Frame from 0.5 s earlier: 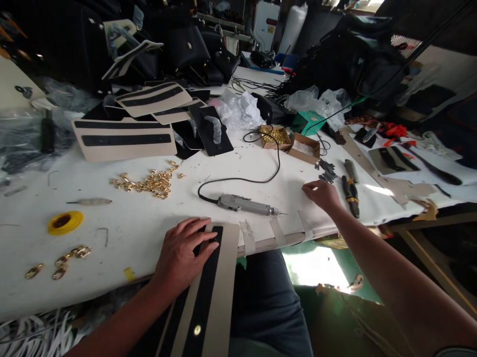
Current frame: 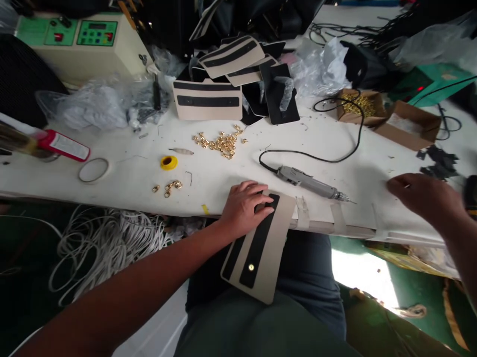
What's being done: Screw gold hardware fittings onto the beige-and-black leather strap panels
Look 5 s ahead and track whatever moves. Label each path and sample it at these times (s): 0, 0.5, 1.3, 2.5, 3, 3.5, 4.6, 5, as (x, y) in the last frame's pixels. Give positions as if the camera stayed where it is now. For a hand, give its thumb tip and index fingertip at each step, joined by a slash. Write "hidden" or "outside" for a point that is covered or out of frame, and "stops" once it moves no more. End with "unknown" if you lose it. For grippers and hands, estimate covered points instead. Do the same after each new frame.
gray electric screwdriver: (309, 183) (309, 183) (309, 183) (305, 182) (329, 155) (316, 179) (303, 183) (303, 176)
right hand: (387, 186)/(392, 187) (387, 177)/(388, 183) (272, 204)/(274, 208) (299, 189)/(304, 178) (323, 174)/(313, 168) (274, 179)/(288, 190) (265, 187)/(280, 195) (268, 184)/(278, 196)

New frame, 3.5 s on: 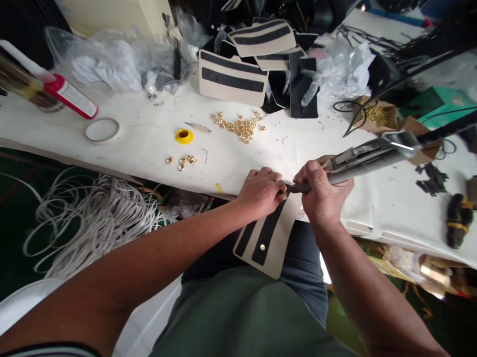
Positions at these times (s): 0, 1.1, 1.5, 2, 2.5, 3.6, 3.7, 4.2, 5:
beige-and-black leather panel with handle: (267, 232) (265, 232) (266, 231) (265, 231) (268, 226) (264, 241) (267, 242) (276, 243) (285, 256)
gray electric screwdriver: (354, 164) (343, 165) (342, 160) (335, 164) (332, 150) (343, 184) stops
left hand: (284, 195)/(283, 192) (284, 194)/(285, 189) (284, 195)/(284, 190) (284, 195)/(285, 190) (284, 195)/(283, 190) (263, 211)/(265, 216) (265, 213)/(269, 214) (275, 223)/(277, 218) (283, 224)/(268, 239)
right hand: (308, 161)/(314, 175) (295, 168)/(304, 179) (293, 167)/(301, 180) (293, 168)/(299, 181) (317, 156)/(320, 157) (275, 246)/(273, 239) (287, 231)/(286, 223) (285, 227)/(285, 228) (297, 229)/(284, 229)

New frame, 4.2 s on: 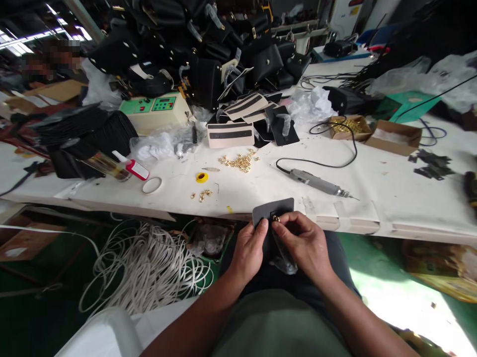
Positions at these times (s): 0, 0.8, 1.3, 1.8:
beige-and-black leather panel with handle: (273, 238) (281, 247) (285, 248) (284, 233)
left hand: (267, 220)/(274, 221) (274, 220)/(270, 239) (278, 220)/(280, 232) (269, 200)/(270, 199)
right hand: (276, 223)/(279, 225) (285, 223)/(277, 225) (288, 221)/(285, 222) (307, 224)/(306, 220)

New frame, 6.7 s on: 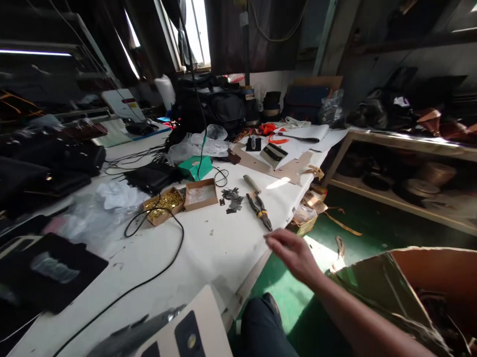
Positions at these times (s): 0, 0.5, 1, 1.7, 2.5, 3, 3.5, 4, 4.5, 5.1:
beige-and-black leather panel with handle: hidden hidden hidden (293, 153) (323, 143) (328, 130) (345, 126) (350, 138) (344, 129) (333, 124)
small white tape pieces: hidden (299, 172) (298, 173) (300, 171) (312, 143) (314, 116) (331, 110) (362, 104) (350, 117) (351, 114)
right hand: (270, 239)/(266, 240) (298, 171)/(299, 168) (299, 171)/(301, 171) (301, 169)/(302, 172) (313, 139)/(313, 144) (316, 111)/(319, 120) (334, 107)/(335, 111) (361, 100)/(361, 105) (353, 112)/(350, 120) (353, 111)/(352, 114)

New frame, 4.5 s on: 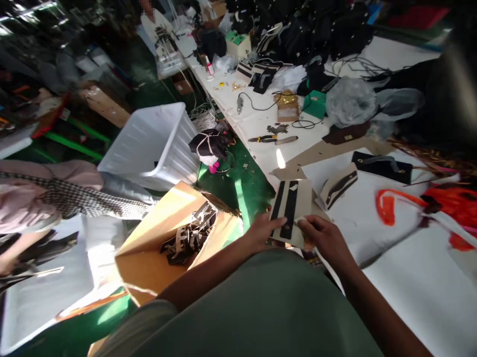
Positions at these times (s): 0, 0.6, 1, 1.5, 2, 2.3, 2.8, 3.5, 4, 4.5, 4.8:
beige-and-black leather panel with handle: (289, 212) (292, 190) (295, 187) (297, 179) (308, 153) stops
beige-and-black leather panel with handle: (339, 185) (339, 185) (339, 185) (339, 185) (339, 185) (338, 187) (337, 190) (333, 188) (328, 186) (314, 194) (309, 209)
small white tape pieces: (300, 221) (298, 216) (302, 218) (294, 212) (338, 224) (342, 225) (342, 215) (322, 213) (317, 215) (339, 201) (323, 204)
left hand: (289, 215)/(285, 213) (291, 207)/(291, 203) (302, 214)/(296, 206) (295, 193)/(292, 189) unknown
right hand: (299, 220)/(300, 228) (299, 217)/(306, 232) (300, 216)/(302, 229) (297, 214)/(297, 225) (339, 221)/(327, 228) (344, 222)/(337, 237) (340, 212)/(338, 230) (321, 214)/(322, 228) (315, 215)/(316, 227) (342, 202)/(335, 211) (325, 204)/(320, 215)

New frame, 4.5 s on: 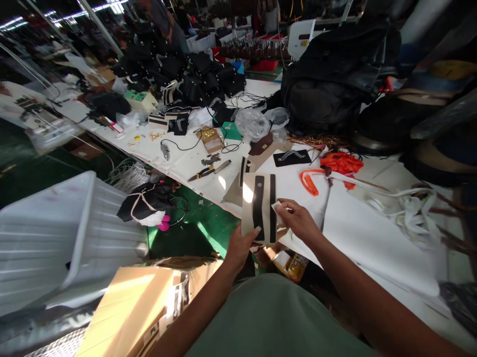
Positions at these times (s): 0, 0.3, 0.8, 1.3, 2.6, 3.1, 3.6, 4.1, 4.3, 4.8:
beige-and-black leather panel with handle: (259, 208) (260, 225) (253, 228) (260, 231) hidden (260, 200) (260, 200) hidden hidden hidden
beige-and-black leather panel with handle: (292, 158) (292, 158) (292, 158) (292, 158) (292, 158) (292, 156) (296, 153) (254, 178) (246, 187) (228, 190)
small white tape pieces: (276, 205) (266, 214) (271, 211) (263, 206) (285, 193) (294, 207) (281, 195) (267, 181) (260, 197) (253, 224)
left hand: (261, 228)/(256, 222) (248, 226)/(252, 227) (254, 210)/(252, 201) (262, 208)/(261, 208) unknown
right hand: (276, 206)/(278, 214) (266, 215)/(270, 224) (269, 214)/(276, 222) (261, 206)/(269, 217) (282, 191)/(284, 200) (292, 203)/(292, 208) unknown

